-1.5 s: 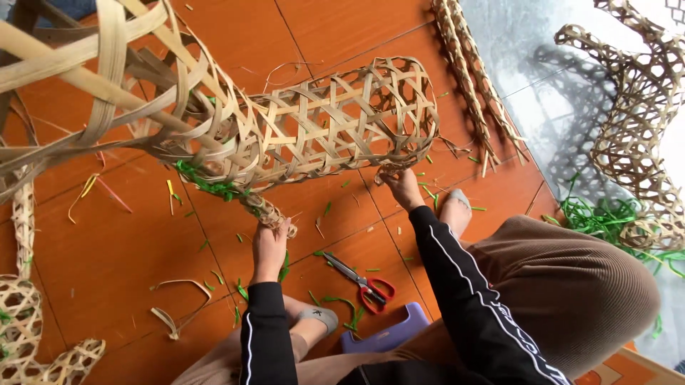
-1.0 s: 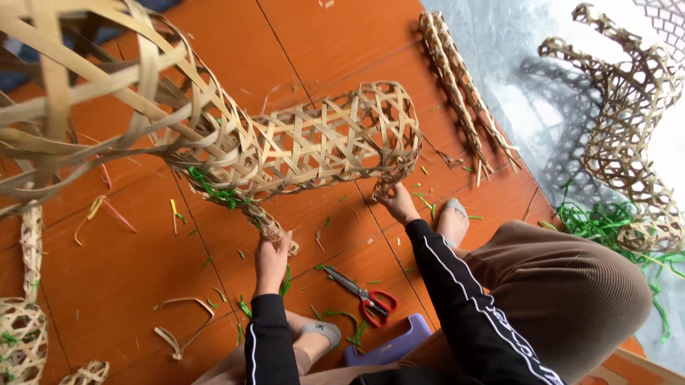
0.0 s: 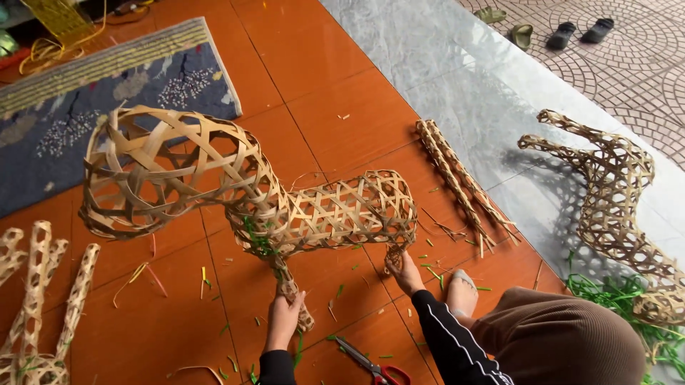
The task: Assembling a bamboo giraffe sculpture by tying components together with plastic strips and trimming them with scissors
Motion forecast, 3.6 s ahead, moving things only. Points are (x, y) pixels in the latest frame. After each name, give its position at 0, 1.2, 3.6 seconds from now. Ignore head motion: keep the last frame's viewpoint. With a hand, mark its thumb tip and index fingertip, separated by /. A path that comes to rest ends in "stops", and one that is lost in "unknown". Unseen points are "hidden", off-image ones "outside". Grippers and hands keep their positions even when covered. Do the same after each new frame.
woven bamboo giraffe frame: (262, 203) (281, 215) (290, 185)
left hand: (303, 293)/(297, 306) (288, 276)/(287, 276) (310, 258)/(293, 244)
right hand: (386, 264)/(393, 255) (357, 293)/(357, 288) (380, 275)/(381, 262)

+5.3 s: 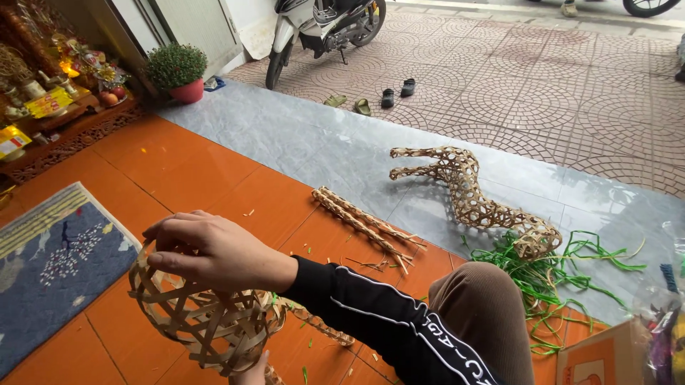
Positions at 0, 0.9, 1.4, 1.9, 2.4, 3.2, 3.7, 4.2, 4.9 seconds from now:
woven bamboo giraffe frame: (219, 305) (213, 296) (202, 305) (198, 308) (200, 305) (200, 307) (198, 308) (199, 306) (214, 305)
left hand: (264, 358)/(244, 362) (268, 350)/(241, 357) (240, 351)/(239, 374) (267, 360)/(243, 371) (269, 361)/(246, 371) (269, 363)/(242, 361) (268, 362)/(244, 367) (269, 361)/(239, 360) (263, 362)/(248, 353)
right hand: (148, 259)/(151, 248) (273, 272)/(270, 242) (305, 325)/(310, 314) (305, 326)/(307, 311) (304, 326)/(306, 310) (305, 326)/(306, 310) (304, 326)/(307, 309) (306, 324)/(307, 308) (312, 303)/(298, 277)

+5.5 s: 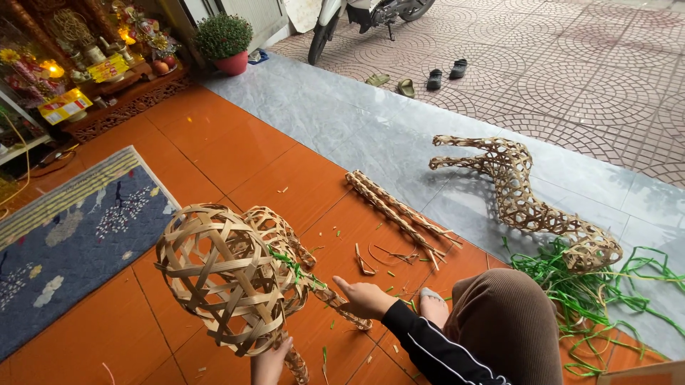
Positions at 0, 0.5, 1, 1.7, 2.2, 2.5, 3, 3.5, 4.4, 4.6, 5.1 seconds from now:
woven bamboo giraffe frame: (238, 273) (230, 282) (218, 274) (235, 265) (262, 247) (271, 241) (271, 241) (257, 247) (232, 267) (254, 271) (261, 274)
left hand: (289, 335)/(274, 326) (283, 333)/(262, 323) (272, 330)/(270, 340) (258, 336)/(249, 327) (268, 326)/(253, 315) (271, 320)/(258, 314) (269, 324)/(257, 315) (265, 318)/(249, 307) (266, 322)/(256, 308) (279, 323)/(273, 317) (284, 322)/(283, 322)
right hand: (340, 308)/(335, 276) (338, 313)/(353, 311) (341, 322)/(332, 302) (351, 323)/(348, 310) (319, 301)/(311, 269) (314, 302)/(305, 274) (327, 307)/(322, 284) (329, 312)/(326, 283) (328, 315)/(326, 286) (327, 313)/(329, 276) (311, 337)/(312, 303)

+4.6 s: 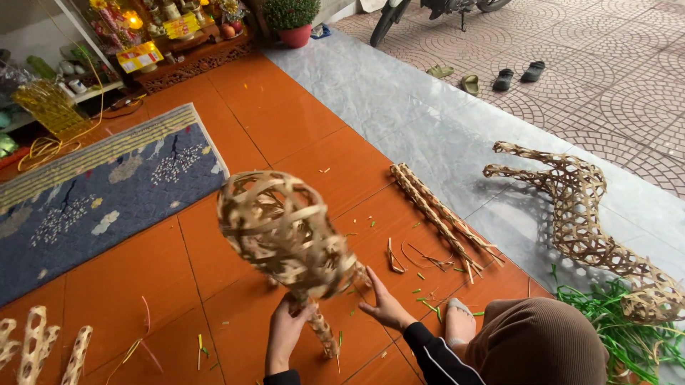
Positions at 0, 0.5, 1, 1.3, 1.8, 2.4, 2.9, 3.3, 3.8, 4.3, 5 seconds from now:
woven bamboo giraffe frame: (294, 246) (301, 251) (287, 239) (288, 237) (277, 269) (281, 246) (281, 246) (281, 246) (281, 246) (276, 248) (291, 252)
green plastic strip: hidden hidden hidden hidden hidden outside (343, 353) (362, 318) (357, 333) (325, 306) (331, 347)
left hand: (312, 303)/(306, 295) (320, 304)/(318, 303) (292, 272)/(291, 285) (287, 269)/(282, 266) (295, 262)/(295, 256) (217, 349)/(218, 338) (306, 314)/(308, 310) (327, 293)/(333, 292) (303, 276)/(308, 284) (281, 263)/(279, 246) (287, 261)/(284, 252)
right hand: (358, 303)/(366, 266) (339, 323)/(345, 289) (330, 309)/(334, 295) (329, 309)/(334, 300) (382, 341)/(379, 328) outside (320, 317)/(316, 310) (344, 287)/(341, 281) (321, 277)/(317, 275) (319, 241)/(320, 247) (303, 249)/(311, 260)

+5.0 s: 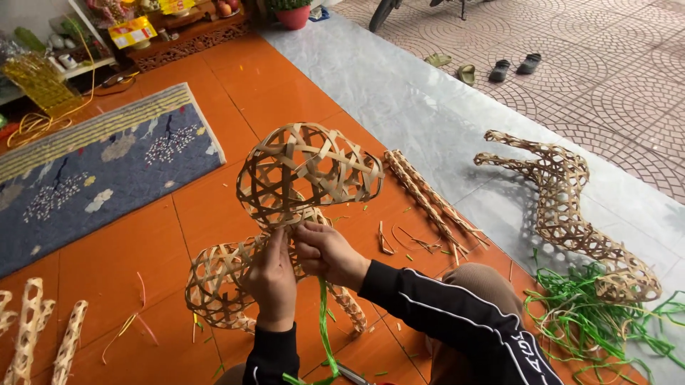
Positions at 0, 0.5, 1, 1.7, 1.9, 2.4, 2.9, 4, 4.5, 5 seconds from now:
woven bamboo giraffe frame: (287, 230) (293, 238) (290, 243) (288, 246) (288, 243) (293, 251) (291, 250) (290, 251) (289, 248) (288, 240)
green plastic strip: (323, 315) (344, 317) (336, 296) (350, 298) (312, 252) (261, 284) (336, 334) (302, 339) (286, 310) (294, 313)
left hand: (283, 237)/(280, 228) (287, 253)/(280, 251) (281, 272)/(276, 260) (309, 270)/(307, 269) (315, 266)/(310, 260) (315, 274)/(311, 269) (308, 280)/(308, 278) (295, 270)/(291, 271) (314, 276)/(311, 285) (298, 272)/(294, 266)
right hand: (299, 226)/(306, 236) (305, 242)/(299, 253) (305, 249)/(297, 249) (314, 249)/(310, 254) (316, 261)/(318, 262) (324, 270)/(310, 260) (320, 271)/(316, 268) (321, 254)/(320, 258) (324, 249)/(325, 252) (309, 278)/(302, 264)

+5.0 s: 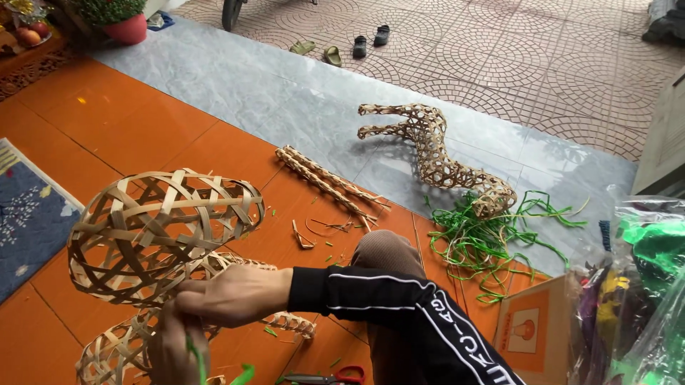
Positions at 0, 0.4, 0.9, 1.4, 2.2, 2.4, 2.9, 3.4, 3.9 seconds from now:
woven bamboo giraffe frame: (171, 283) (175, 280) (175, 278) (173, 280) (161, 282) (164, 282) (174, 284) (185, 274) (176, 282)
green plastic strip: (199, 358) (234, 323) (206, 330) (266, 237) (249, 252) (231, 256) (219, 268) (207, 282) (216, 296)
left hand: (194, 312)/(190, 307) (200, 297)/(185, 301) (204, 303)/(198, 298) (194, 300)/(194, 292) (183, 307)/(177, 304) (173, 308)/(168, 313) (186, 307)/(185, 310) (198, 305)/(205, 314) (207, 300)/(203, 313)
right hand: (199, 316)/(187, 305) (203, 297)/(187, 294) (217, 331)/(201, 321) (213, 305)/(202, 299) (199, 301)/(191, 307) (200, 308)/(185, 306) (201, 301)/(192, 299) (206, 271)/(206, 271) (243, 316)/(249, 319)

